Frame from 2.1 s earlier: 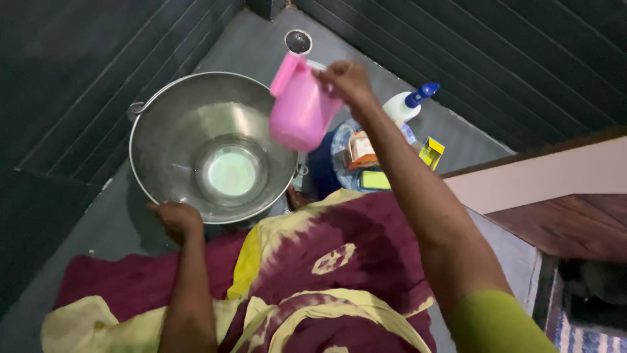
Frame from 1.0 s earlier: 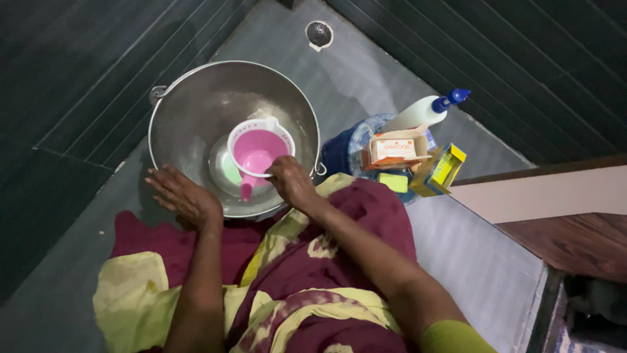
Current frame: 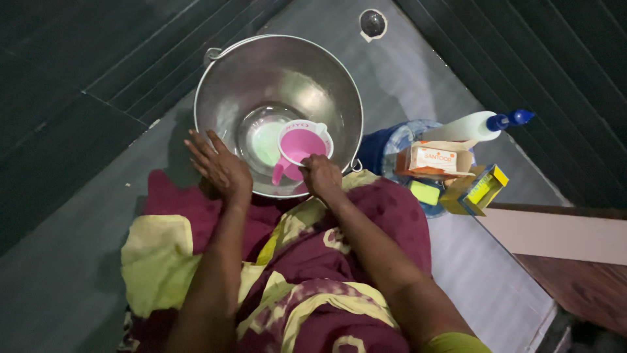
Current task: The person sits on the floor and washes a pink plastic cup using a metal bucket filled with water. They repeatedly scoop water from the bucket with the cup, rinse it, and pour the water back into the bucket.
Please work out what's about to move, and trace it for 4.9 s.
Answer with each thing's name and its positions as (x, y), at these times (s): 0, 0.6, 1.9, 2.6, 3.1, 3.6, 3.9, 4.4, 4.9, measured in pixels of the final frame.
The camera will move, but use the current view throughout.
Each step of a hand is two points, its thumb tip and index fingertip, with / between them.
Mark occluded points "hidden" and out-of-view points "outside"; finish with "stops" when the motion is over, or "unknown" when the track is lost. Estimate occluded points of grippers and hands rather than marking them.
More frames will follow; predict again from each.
pink plastic cup with white rim: (304, 148) (308, 147) (321, 127) (329, 129) (326, 124) (326, 129) stops
left hand: (228, 155)/(207, 129) (228, 156)/(209, 128) (256, 159)/(254, 158) (265, 158)/(264, 160) (271, 167)/(265, 168) (281, 205)/(279, 198) (216, 188)/(202, 177) (143, 236)/(148, 248) (213, 217)/(202, 200)
right hand: (300, 168)/(305, 166) (301, 163)/(305, 162) (322, 161)/(321, 154) (324, 158)/(325, 154) (322, 152)/(322, 152) (318, 150)/(322, 146) stops

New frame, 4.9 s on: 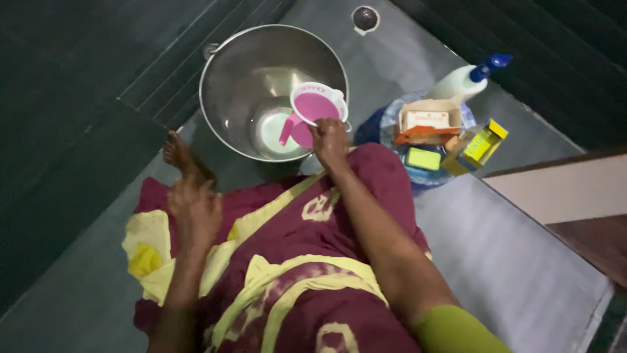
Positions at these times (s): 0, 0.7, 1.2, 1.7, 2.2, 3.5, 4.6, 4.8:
pink plastic cup with white rim: (316, 111) (293, 131) (296, 142) (284, 143) (264, 141) (301, 102) (285, 98) (281, 98)
left hand: (218, 199)/(207, 183) (226, 146)/(198, 132) (214, 147)/(193, 142) (209, 154)/(190, 143) (210, 152)/(189, 144) (239, 137)/(201, 121) (263, 104)/(267, 113) (264, 114)/(264, 110)
right hand: (310, 128)/(314, 125) (296, 139)/(302, 134) (298, 150)/(291, 141) (288, 149)/(284, 144) (269, 148)/(264, 146) (295, 122)/(300, 124) (293, 125)/(293, 120) (289, 128)/(291, 122)

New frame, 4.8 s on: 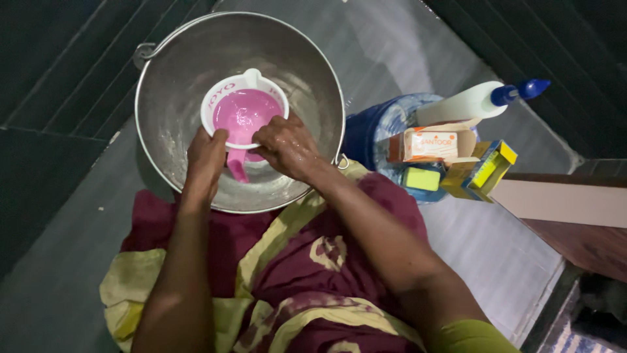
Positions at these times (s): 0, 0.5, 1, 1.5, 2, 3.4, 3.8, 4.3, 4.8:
pink plastic cup with white rim: (245, 113) (248, 127) (270, 131) (274, 134) (270, 119) (273, 120) (266, 126) (265, 128) (264, 133)
left hand: (224, 131)/(225, 121) (229, 141)/(224, 118) (244, 144)/(243, 125) (251, 145)/(240, 124) (255, 143)/(244, 119) (251, 141)/(243, 124) (232, 137)/(243, 130) (250, 145)/(232, 118) (251, 149)/(235, 120)
right hand: (256, 153)/(258, 146) (264, 141)/(262, 137) (250, 124)/(246, 127) (254, 131)/(256, 130) (257, 106)/(258, 127) (251, 106)/(246, 120) (224, 150)/(234, 148) (243, 130)/(257, 137) (277, 88)/(270, 100)

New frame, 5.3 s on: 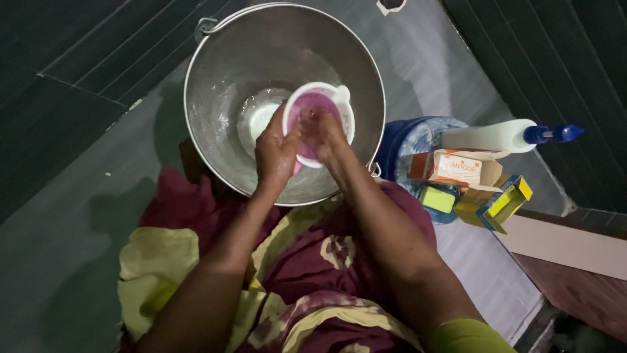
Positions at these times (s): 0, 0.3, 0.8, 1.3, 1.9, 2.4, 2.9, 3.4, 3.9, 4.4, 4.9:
pink plastic cup with white rim: (317, 125) (304, 116) (297, 116) (296, 117) (297, 117) (324, 124) (316, 124) (303, 121) (305, 132) stops
left hand: (292, 131)/(282, 96) (270, 117)/(281, 106) (283, 129)/(273, 97) (280, 130)/(271, 100) (281, 129)/(272, 98) (294, 130)/(291, 99) (283, 124)/(284, 112) (284, 131)/(275, 101) (273, 131)/(274, 104) (274, 133)/(272, 107) (275, 130)/(269, 113)
right hand: (313, 106)/(303, 110) (278, 121)/(272, 139) (301, 114)/(319, 118) (302, 120)/(317, 111) (309, 120)/(312, 108) (313, 101)/(305, 107) (281, 92)/(274, 93) (313, 93)/(317, 93) (324, 112)/(330, 97) (338, 105)/(332, 98) (298, 119)/(288, 127)

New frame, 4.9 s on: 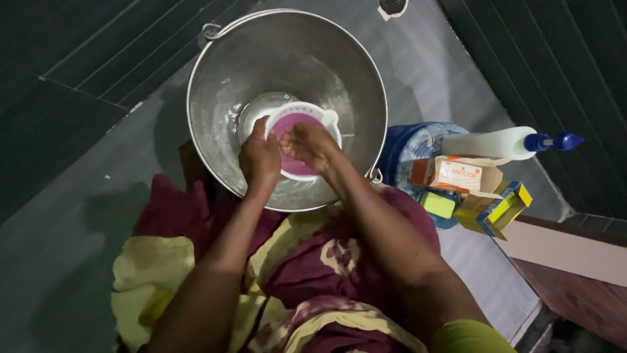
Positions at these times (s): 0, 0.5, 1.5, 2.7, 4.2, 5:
pink plastic cup with white rim: (303, 141) (310, 141) (309, 145) (293, 124) (314, 107) (318, 94)
left hand: (272, 134)/(267, 117) (282, 123)/(278, 111) (283, 134)/(278, 112) (265, 125)/(261, 99) (290, 109)/(291, 124) (284, 128)/(282, 141)
right hand: (296, 124)/(285, 131) (292, 114)/(283, 117) (297, 164)/(296, 161) (307, 168)/(303, 161) (326, 131)/(325, 125) (327, 126)/(329, 118)

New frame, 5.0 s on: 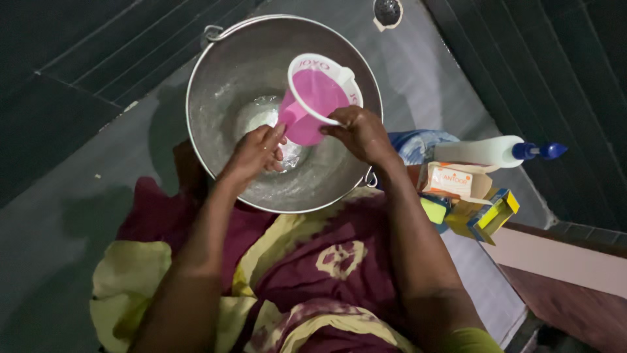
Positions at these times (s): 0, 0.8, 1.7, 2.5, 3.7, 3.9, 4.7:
pink plastic cup with white rim: (318, 100) (308, 131) (283, 129) (263, 116) (278, 115) (278, 112) (253, 101)
left hand: (284, 131)/(282, 144) (233, 96)/(247, 103) (286, 157)/(287, 162) (269, 124)/(260, 108) (291, 145)/(293, 125) (277, 151)/(285, 139) (256, 135)/(254, 130)
right hand: (327, 130)/(328, 123) (323, 158)/(321, 149) (324, 133)/(323, 121) (299, 96)/(287, 90) (297, 94)/(281, 93) (288, 98)/(275, 97) (295, 80)/(278, 77)

